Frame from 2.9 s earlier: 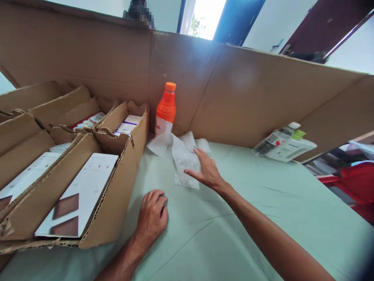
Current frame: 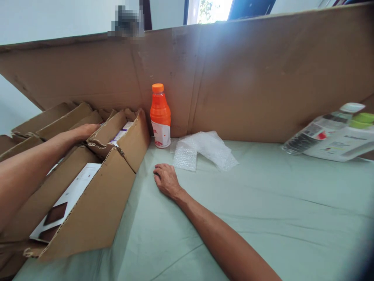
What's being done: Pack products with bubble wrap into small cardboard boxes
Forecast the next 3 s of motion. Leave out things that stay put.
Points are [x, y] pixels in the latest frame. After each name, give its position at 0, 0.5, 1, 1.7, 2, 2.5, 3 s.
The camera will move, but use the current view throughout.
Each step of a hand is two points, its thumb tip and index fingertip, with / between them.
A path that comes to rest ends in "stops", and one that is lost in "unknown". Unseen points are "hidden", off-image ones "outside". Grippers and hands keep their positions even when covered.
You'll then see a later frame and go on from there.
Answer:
folded bubble wrap piece: hidden hidden [86, 111] [183, 132] stops
folded bubble wrap piece: [60, 160] [60, 160] [60, 160] [60, 160] [60, 160] [93, 167] [145, 178]
right hand: [155, 176]/[152, 175] [155, 176]/[152, 175] [152, 170]/[150, 163] [191, 131]/[199, 124] [189, 154]/[189, 149] [181, 173]/[179, 172] [135, 186]/[133, 162]

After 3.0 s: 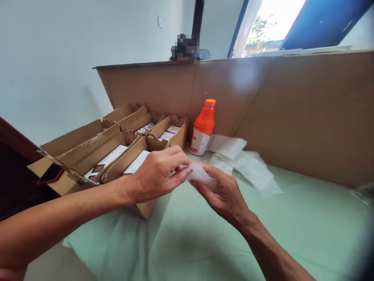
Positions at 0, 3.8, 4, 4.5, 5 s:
folded bubble wrap piece: [200, 174] [226, 152] [233, 151] hidden hidden
folded bubble wrap piece: hidden hidden [227, 108] [243, 154] [249, 160]
right hand: [195, 177]/[196, 159] [225, 153]/[226, 147] [228, 163]/[225, 157] [248, 207]/[243, 201] [245, 208]/[242, 203]

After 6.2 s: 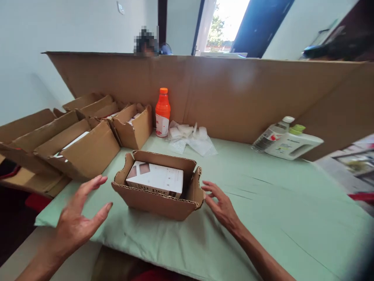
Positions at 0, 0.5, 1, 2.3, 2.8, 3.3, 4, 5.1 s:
cardboard box with white product carton: [158, 187] [167, 177] [186, 159] [190, 161] [184, 158] [177, 156] [188, 152] [186, 153]
long bubble wrap strip: [178, 145] [178, 145] [178, 145] [178, 145] [178, 145] [178, 145] [178, 145] [218, 136]
short bubble wrap strip: [203, 145] [203, 145] [203, 145] [212, 134] [236, 179] stops
left hand: [109, 201]/[104, 175] [151, 192]/[144, 181] [171, 173]/[163, 164] [171, 173]/[167, 170] [170, 172]/[164, 165] [161, 168]/[158, 168] [162, 170]/[157, 162] [163, 171]/[159, 166]
right hand: [204, 193]/[199, 188] [202, 201]/[196, 185] [212, 179]/[207, 173] [222, 135]/[220, 136] [228, 196]/[223, 197] [200, 187]/[202, 171] [219, 179]/[211, 166] [228, 133]/[227, 135]

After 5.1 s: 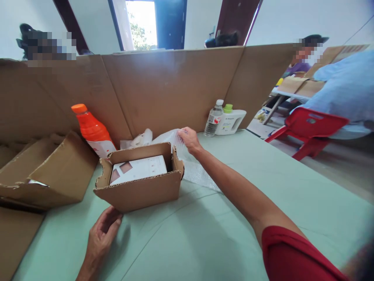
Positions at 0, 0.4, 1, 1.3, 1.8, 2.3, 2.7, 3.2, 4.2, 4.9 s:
long bubble wrap strip: [171, 139] [202, 181] [197, 280] outside outside [196, 274] [196, 267] outside [191, 276] outside
left hand: [119, 217]/[116, 207] [120, 218]/[117, 204] [124, 258]/[123, 232] outside outside outside/[176, 271] outside/[180, 268] outside outside/[170, 263] outside
right hand: [177, 132]/[177, 134] [217, 174]/[218, 175] outside outside outside outside outside outside outside outside

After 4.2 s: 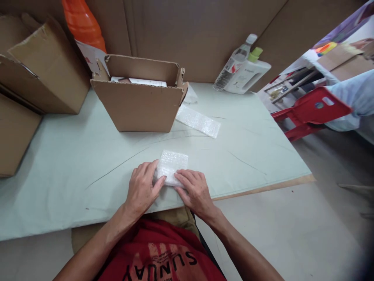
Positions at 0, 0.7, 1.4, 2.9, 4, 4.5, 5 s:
cardboard box with white product carton: [140, 96] [140, 96] [140, 96] [147, 91] hidden [305, 101] [272, 82]
long bubble wrap strip: [172, 168] [163, 180] [193, 121] [177, 81] hidden hidden hidden
left hand: [161, 175]/[158, 163] [162, 185]/[159, 172] [130, 123]/[126, 99] [127, 110]/[122, 99] [187, 173]/[186, 150] unknown
right hand: [177, 184]/[174, 176] [171, 186]/[168, 178] [207, 118]/[202, 115] [175, 111]/[177, 108] unknown

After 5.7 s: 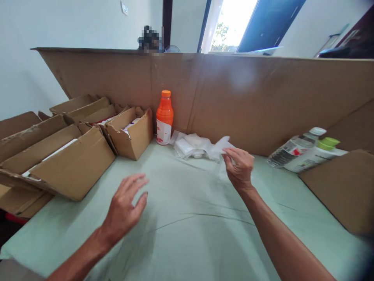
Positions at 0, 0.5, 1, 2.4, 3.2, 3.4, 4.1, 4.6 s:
cardboard box with purple-white packs: [131, 133] [133, 133] [141, 197] [184, 178] [188, 173] [190, 175] [193, 169] [193, 169]
short bubble wrap strip: [226, 165] [233, 166] [233, 166] [228, 149] [196, 241] [195, 240] [190, 247] [180, 237]
left hand: [144, 190]/[150, 181] [131, 136]/[135, 126] [93, 242]/[65, 207] [168, 195]/[158, 184] [163, 196]/[155, 176] [162, 194]/[154, 175] [188, 246]/[194, 213] [148, 219]/[155, 203]
right hand: [222, 153]/[219, 150] [210, 197]/[206, 193] [192, 245]/[190, 208] [237, 151]/[231, 147] [219, 257]/[209, 232] [219, 222]/[219, 197] [205, 233]/[203, 229] [216, 235]/[226, 214]

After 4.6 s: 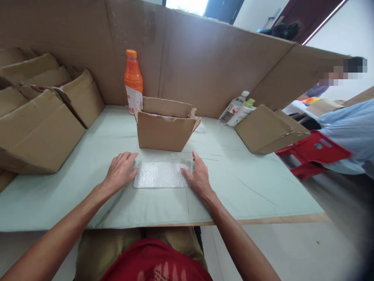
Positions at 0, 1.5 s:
left hand: [135, 168]/[139, 157] [142, 173]/[141, 173]
right hand: [186, 166]/[192, 153] [181, 174]/[181, 171]

